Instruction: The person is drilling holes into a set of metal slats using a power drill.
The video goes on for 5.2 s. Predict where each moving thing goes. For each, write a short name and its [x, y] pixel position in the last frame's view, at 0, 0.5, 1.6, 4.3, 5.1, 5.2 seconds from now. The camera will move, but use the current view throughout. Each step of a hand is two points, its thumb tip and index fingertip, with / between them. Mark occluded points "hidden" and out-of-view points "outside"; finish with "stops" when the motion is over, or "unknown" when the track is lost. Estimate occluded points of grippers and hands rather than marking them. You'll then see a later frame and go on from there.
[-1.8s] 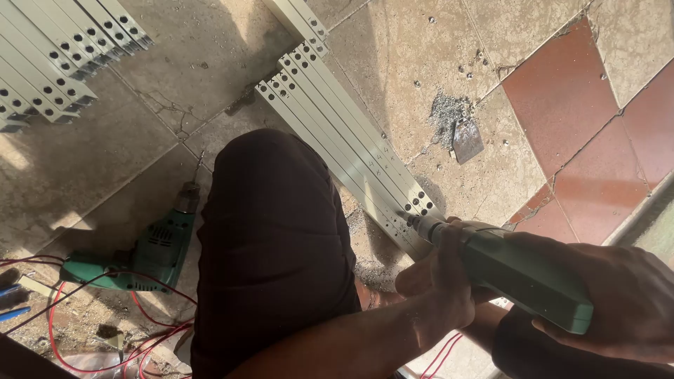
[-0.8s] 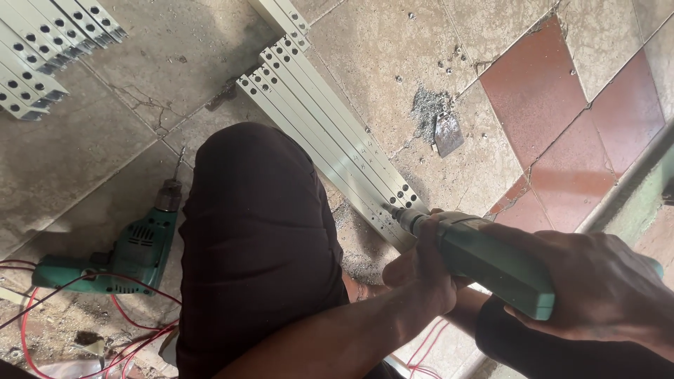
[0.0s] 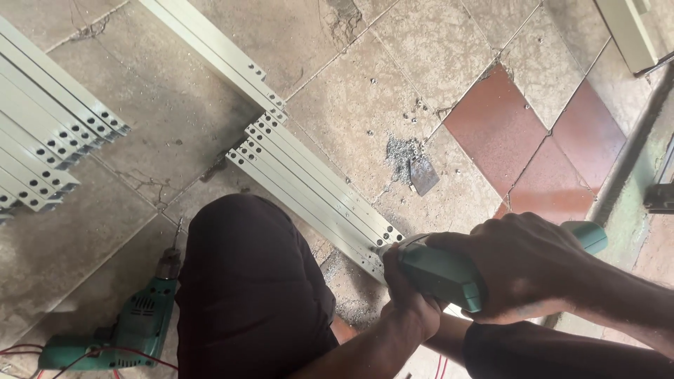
green power drill with hole-cutter bit: [437, 268] [443, 263] [429, 280] [468, 248] [457, 250] [458, 244]
left hand: [389, 245]/[430, 243] [396, 241]/[431, 247] [382, 261]/[428, 252] [407, 224]/[433, 243] stops
right hand: [466, 317]/[413, 253] [473, 303]/[439, 238] [466, 327]/[440, 273] [566, 281]/[521, 214] [489, 290]/[459, 216] [490, 288]/[458, 214]

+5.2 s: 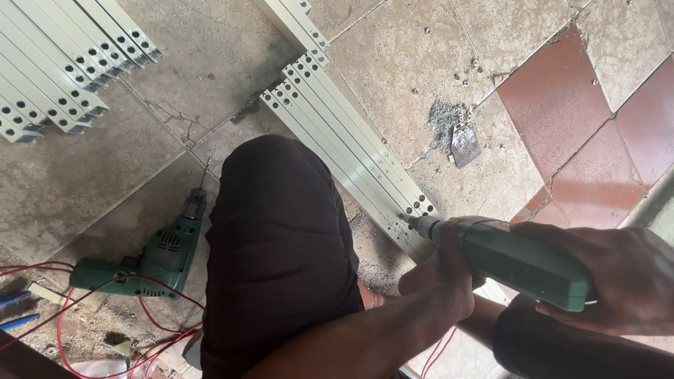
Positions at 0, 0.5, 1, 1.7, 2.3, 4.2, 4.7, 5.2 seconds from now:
green power drill with hole-cutter bit: [505, 256] [496, 257] [492, 240] [510, 256] [478, 255] [526, 250] [542, 263] [538, 264]
left hand: [448, 224]/[457, 240] [439, 224]/[456, 233] [437, 211]/[463, 220] [453, 213]/[474, 226] [427, 222]/[454, 228] [486, 217]/[494, 214] [539, 286]/[549, 265] [552, 280]/[541, 264]
right hand: [540, 311]/[514, 225] [516, 310]/[498, 231] [538, 289]/[499, 210] [542, 303]/[521, 223] [503, 317]/[484, 230] unknown

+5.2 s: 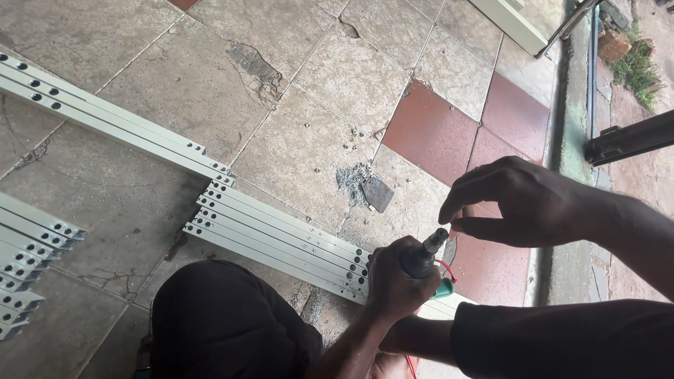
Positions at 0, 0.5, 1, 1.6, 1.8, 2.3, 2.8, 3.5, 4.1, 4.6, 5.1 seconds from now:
left hand: [435, 272]/[424, 262] [436, 272]/[426, 266] [437, 277]/[425, 269] [436, 279]/[425, 272] [436, 278]/[426, 270] [435, 277]/[424, 269] [436, 280]/[427, 269] [438, 280]/[429, 267] [445, 283]/[434, 269] [428, 273]/[416, 267] [434, 270]/[431, 257]
right hand: [456, 231]/[441, 220] [454, 246]/[441, 231] [451, 246]/[445, 243] [453, 244]/[449, 237] [456, 248]/[449, 240] [453, 243]/[446, 237] [455, 247]/[448, 235] [455, 250]/[453, 238] [461, 253]/[471, 251] [478, 205]/[482, 195] [386, 209]/[387, 180]

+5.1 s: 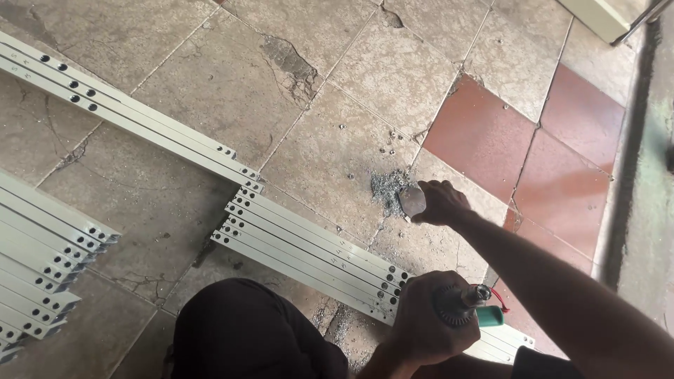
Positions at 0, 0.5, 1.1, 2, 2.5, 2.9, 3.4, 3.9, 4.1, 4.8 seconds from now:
green power drill with hole-cutter bit: [457, 306] [453, 305] [462, 323] [472, 345] [463, 319] [461, 314] [451, 303] [458, 310] [457, 306] [447, 294]
flat metal scraper plate: [412, 201] [435, 193] [553, 302] [530, 305] [566, 311] [554, 305] outside [603, 279] [571, 304] [528, 346]
left hand: [471, 316]/[468, 299] [471, 317]/[467, 302] [481, 333]/[474, 318] [488, 358]/[492, 334] [485, 329]/[474, 308] [483, 327]/[472, 312] [489, 316]/[468, 311] [478, 321]/[467, 312] [476, 312]/[463, 308] [472, 311]/[458, 305]
right hand: [414, 220]/[417, 187] [437, 199]/[435, 186] [575, 340]/[555, 291] [540, 312]/[521, 303] [579, 338]/[564, 291] [560, 319]/[550, 296] [550, 369]/[532, 339] [601, 291]/[592, 263] [567, 321]/[557, 293] [537, 326]/[527, 311]

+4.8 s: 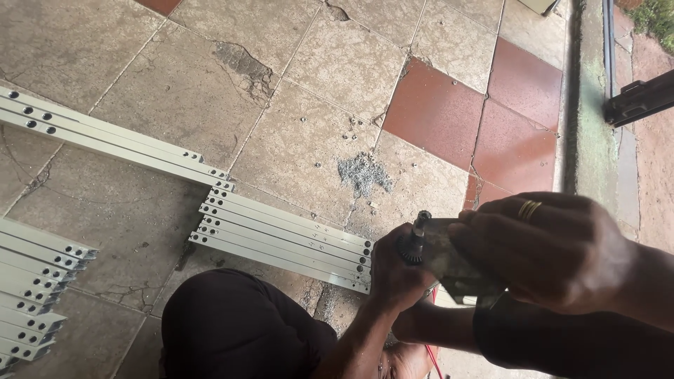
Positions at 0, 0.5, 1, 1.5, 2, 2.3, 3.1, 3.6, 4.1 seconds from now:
green power drill with hole-cutter bit: [412, 247] [412, 249] [416, 250] [416, 249] [419, 249] [421, 255] [431, 263] [418, 248] [422, 250]
flat metal scraper plate: [463, 260] [497, 172] [469, 202] [473, 214] [586, 99] [484, 172] [486, 216] [493, 165] [490, 163]
left hand: [435, 258]/[422, 255] [426, 249]/[420, 237] [433, 256]/[424, 248] [433, 257]/[423, 251] [433, 258]/[424, 252] [435, 261]/[424, 256] [440, 281]/[439, 265] [434, 259]/[425, 249] [435, 260]/[426, 253]
right hand: [472, 246]/[461, 233] [492, 205]/[487, 189] [476, 226]/[461, 199] [475, 224]/[468, 210] [586, 131]/[591, 124] [498, 200]/[486, 155] [483, 236]/[470, 225] [500, 181]/[490, 162] [503, 162]/[502, 168]

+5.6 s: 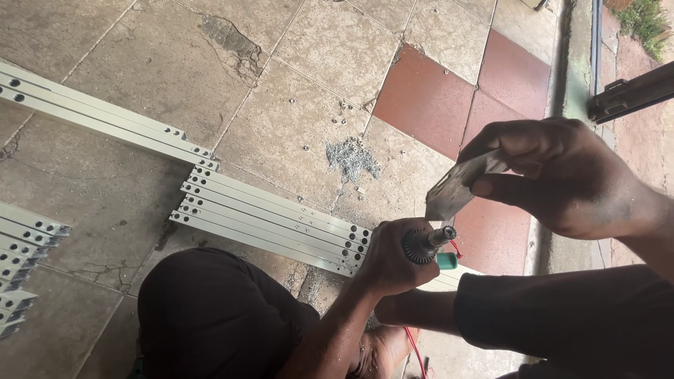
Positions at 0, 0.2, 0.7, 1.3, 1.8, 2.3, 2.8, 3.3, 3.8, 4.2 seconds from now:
green power drill with hole-cutter bit: [422, 247] [423, 247] [437, 266] [432, 252] [429, 247] [428, 243] [427, 254] [427, 264] [425, 251] [426, 247]
flat metal scraper plate: [463, 184] [469, 199] [435, 223] [435, 197] [437, 187] [436, 176] [435, 200] [421, 218] [431, 192] [439, 184]
left hand: [432, 263]/[428, 246] [432, 264]/[429, 250] [438, 272]/[437, 228] [436, 272]/[429, 249] [434, 265]/[432, 248] [436, 258]/[424, 248] [433, 269]/[430, 251] [429, 278]/[445, 237] [434, 264]/[427, 249] [436, 260]/[423, 248]
right hand: [476, 188]/[460, 175] [469, 209]/[462, 208] [443, 216]/[440, 210] [439, 191]/[452, 183] [446, 184]/[439, 176] [448, 180]/[438, 173] [463, 194]/[457, 197] [433, 210]/[408, 193] [443, 188]/[434, 186] [449, 180]/[456, 186]

